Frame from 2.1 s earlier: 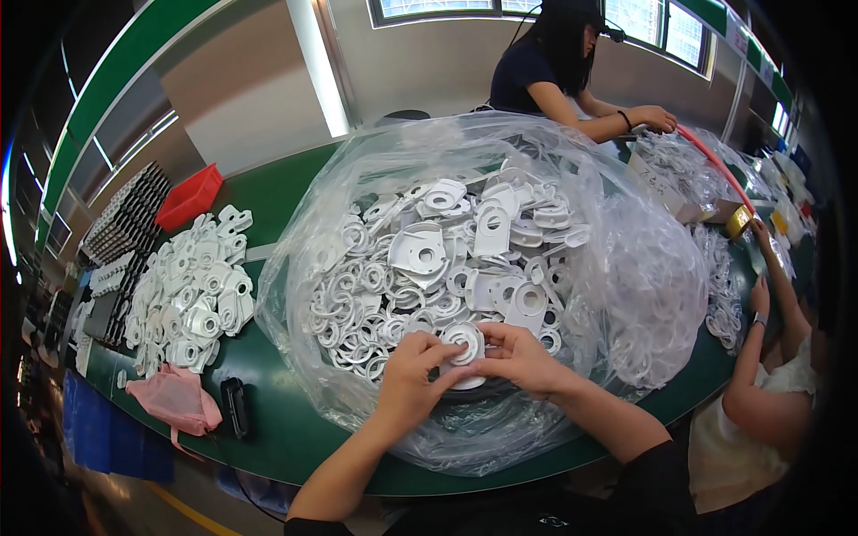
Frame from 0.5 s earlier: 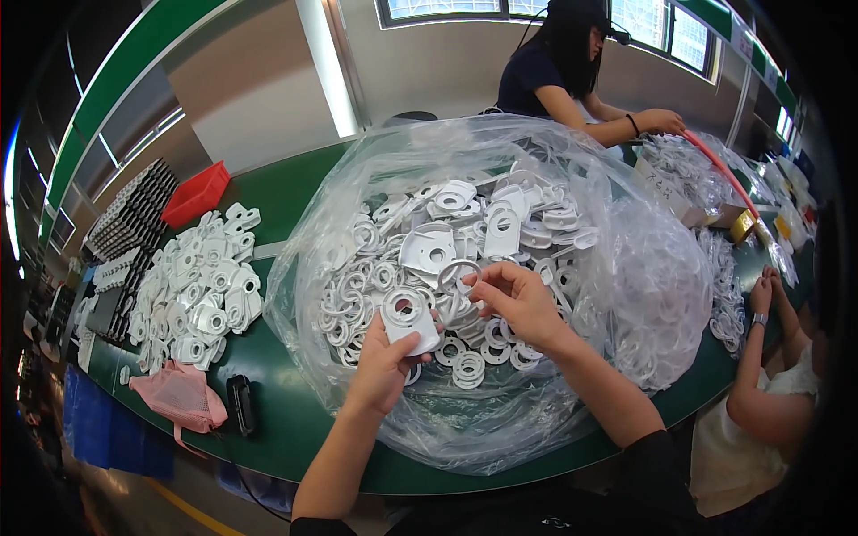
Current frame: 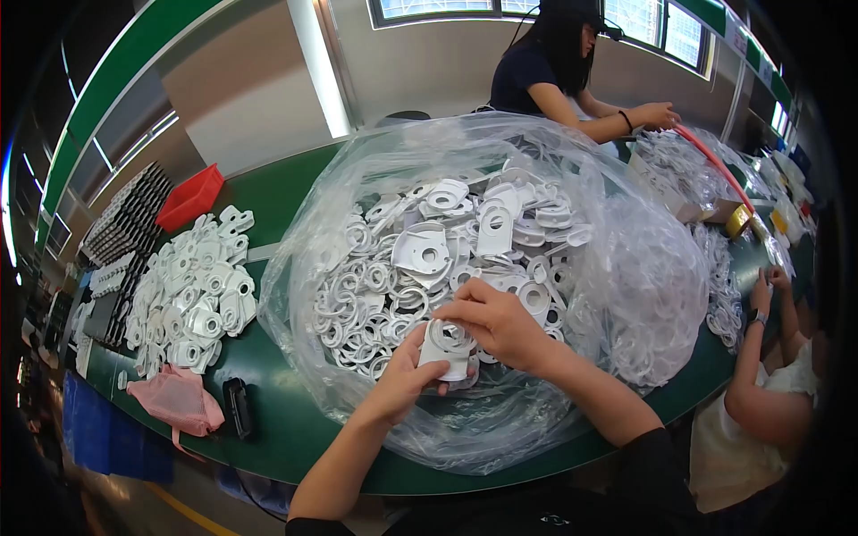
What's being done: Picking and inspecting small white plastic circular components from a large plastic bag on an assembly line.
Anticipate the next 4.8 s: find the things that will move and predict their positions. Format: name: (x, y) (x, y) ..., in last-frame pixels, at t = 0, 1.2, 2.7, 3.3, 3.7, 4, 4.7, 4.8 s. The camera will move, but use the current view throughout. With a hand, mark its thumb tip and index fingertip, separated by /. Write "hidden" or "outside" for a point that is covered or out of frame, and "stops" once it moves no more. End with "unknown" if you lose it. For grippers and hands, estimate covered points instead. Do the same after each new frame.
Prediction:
white plastic plate with hole: (446, 348) (455, 366) (452, 346) (405, 325) hidden hidden hidden hidden
small white plastic ring: (450, 334) (458, 354) (448, 331) (399, 313) hidden hidden hidden hidden
thin white plastic ring: (452, 331) (458, 351) (448, 331) (399, 313) hidden hidden hidden hidden
small white plastic ring: hidden hidden hidden hidden (422, 335) (422, 336) (397, 323) (389, 324)
left hand: (448, 364)/(451, 326) (444, 348)/(444, 351) (452, 351)/(442, 324) (397, 328)/(385, 300) (259, 298)/(238, 286) (421, 354)/(422, 340) (395, 315)/(401, 300) (372, 310)/(390, 297)
right hand: (462, 320)/(444, 310) (457, 337)/(456, 335) (448, 323)/(454, 322) (466, 316)/(468, 302) (534, 287)/(551, 270) (532, 283)/(540, 270) (455, 369)/(437, 357) (443, 367)/(425, 341)

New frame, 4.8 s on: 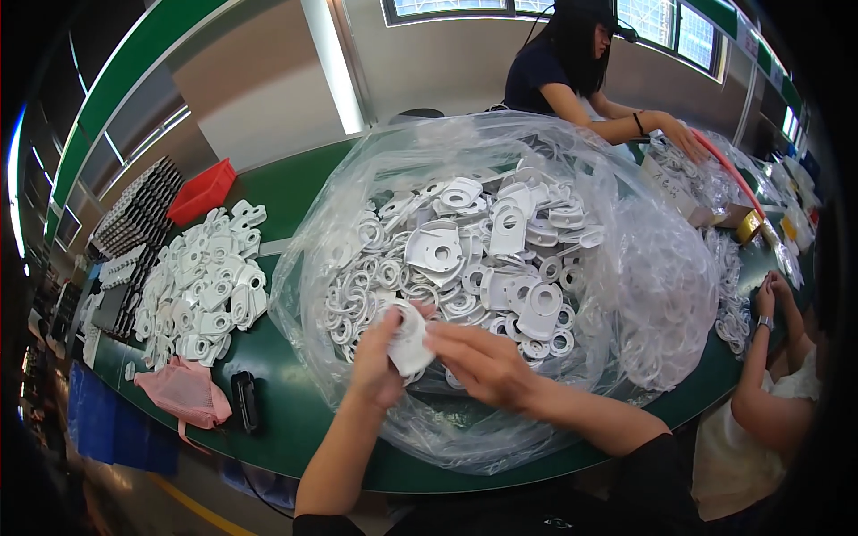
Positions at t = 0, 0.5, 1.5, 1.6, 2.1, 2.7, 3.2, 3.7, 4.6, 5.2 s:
white plastic plate with hole: (408, 339) (380, 315) (460, 352) (459, 353) (458, 353) (457, 363) (458, 353) (457, 348) (464, 341) (253, 258)
small white plastic ring: (401, 322) (371, 303) (463, 337) (461, 339) (461, 340) (461, 350) (457, 347) (446, 341) (462, 329) hidden
thin white plastic ring: hidden (428, 369) (465, 333) (463, 335) (469, 323) (463, 349) (457, 346) (446, 341) (462, 329) hidden
left hand: (384, 307)/(402, 295) (365, 304)/(383, 291) (460, 355)/(469, 328) (459, 354)/(468, 329) (458, 356)/(460, 329) (449, 342)/(452, 355) (438, 334)/(449, 343) (432, 329)/(437, 327) (462, 354)/(460, 329) (254, 291)/(244, 284)
right hand: (453, 366)/(436, 339) (440, 389)/(433, 378) (470, 324)/(466, 316) (469, 325)/(465, 316) (467, 316)/(464, 306) (464, 321)/(460, 325) (463, 325)/(458, 325) (461, 327)/(460, 327) (465, 335)/(474, 311) (496, 302)/(496, 290)

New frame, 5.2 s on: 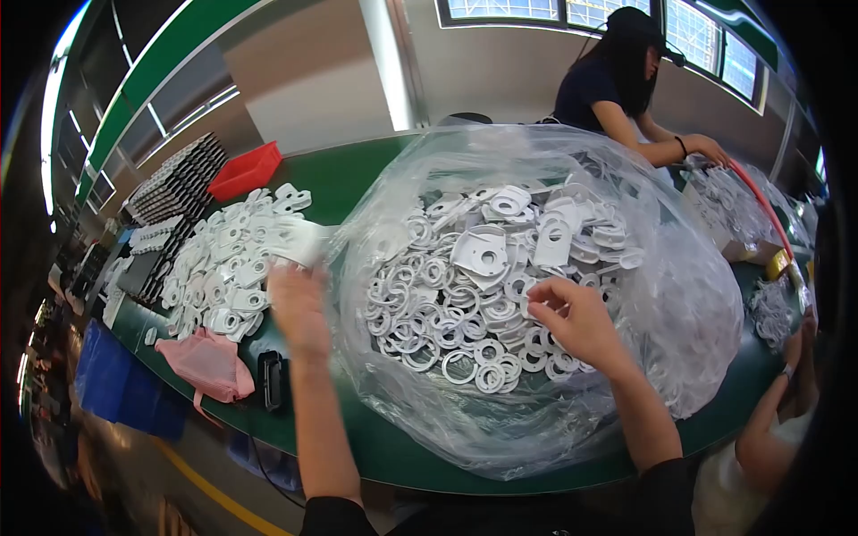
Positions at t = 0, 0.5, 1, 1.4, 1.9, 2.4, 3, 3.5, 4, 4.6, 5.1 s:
white plastic plate with hole: (574, 322) (571, 324) (551, 330) (504, 339) (430, 315) (465, 336) (500, 363) (498, 367) (498, 371) (496, 364) (498, 377)
small white plastic ring: hidden hidden (480, 373) (478, 345) (418, 300) (458, 323) (502, 352) (502, 353) (503, 358) (483, 356) (485, 368)
thin white plastic ring: (459, 366) (459, 366) (459, 366) (459, 366) (457, 366) (509, 330) (506, 346) (506, 350) (505, 357) (485, 355) (488, 368)
left hand: (294, 274)/(282, 266) (445, 330)/(444, 314) (486, 385)/(488, 364) (477, 346)/(473, 337) (422, 306)/(425, 299) (454, 333)/(469, 318) (495, 370)/(507, 342) (500, 367)/(506, 340) (486, 348)/(487, 361) (459, 328)/(486, 343) (476, 342)/(477, 355)
right hand: (532, 310)/(533, 298) (572, 331)/(577, 294) (578, 321)/(574, 314) (520, 343)/(513, 330) (474, 379)/(470, 371) (510, 317)/(505, 318) (494, 343)/(490, 332) (504, 331)/(500, 326) (500, 330)/(499, 335) (492, 340)/(478, 333) (492, 350)/(491, 343)

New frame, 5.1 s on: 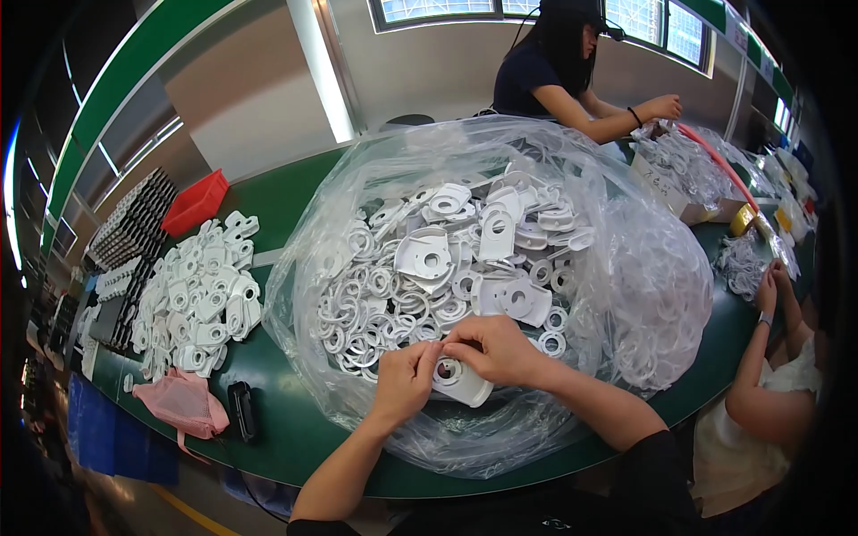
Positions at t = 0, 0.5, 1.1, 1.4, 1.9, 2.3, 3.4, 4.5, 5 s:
white plastic plate with hole: (460, 379) (441, 340) (316, 306) hidden hidden hidden hidden hidden hidden
small white plastic ring: (448, 371) (449, 325) hidden hidden hidden hidden hidden hidden hidden
thin white plastic ring: (448, 371) (449, 325) hidden hidden hidden hidden hidden hidden hidden
white plastic plate with hole: (505, 297) (505, 297) (497, 300) (503, 298) (498, 298) (492, 299) (446, 363) (349, 318) (409, 328)
small white plastic ring: hidden hidden hidden hidden hidden (404, 346) (444, 353) (343, 306) (410, 314)
left hand: (435, 346)/(439, 358) (447, 352)/(441, 333) (310, 316)/(324, 304) (199, 318)/(217, 298) (385, 337)/(387, 324) (408, 357)/(397, 334) (429, 346)/(425, 322) (341, 307)/(350, 295) (413, 347)/(410, 311)
right hand: (450, 352)/(449, 345) (459, 314)/(460, 317) (478, 298)/(481, 296) (506, 299)/(509, 283) (527, 298)/(511, 272) (513, 282)/(500, 263) (456, 337)/(448, 322) (435, 310)/(439, 306) (445, 296)/(435, 286)

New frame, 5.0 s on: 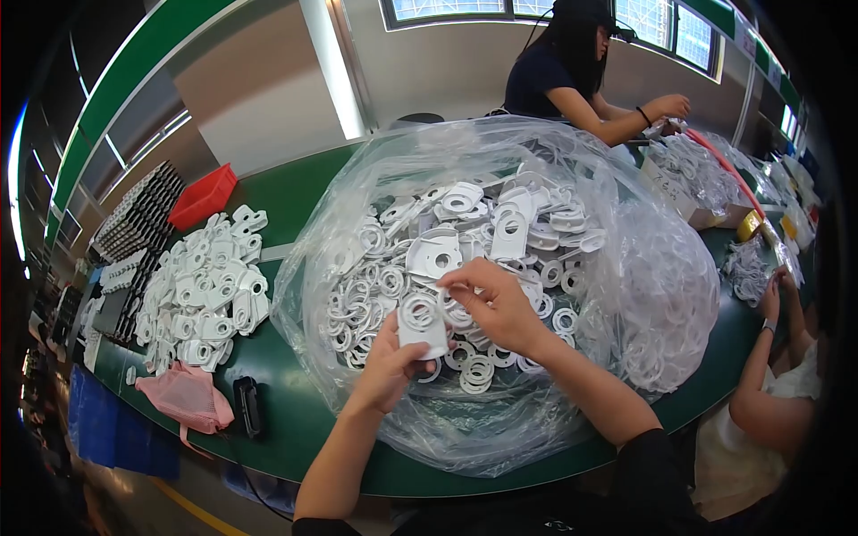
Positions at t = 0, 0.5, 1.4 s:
white plastic plate with hole: (422, 326) (445, 353) (450, 356)
small white plastic ring: (420, 312) (450, 338) (455, 343)
thin white plastic ring: (426, 287) (450, 334) (455, 340)
left hand: (422, 345)/(420, 309) (445, 362)/(453, 327) (441, 342)/(441, 333)
right hand: (455, 294)/(445, 284) (451, 329)/(435, 323) (451, 327)/(446, 322)

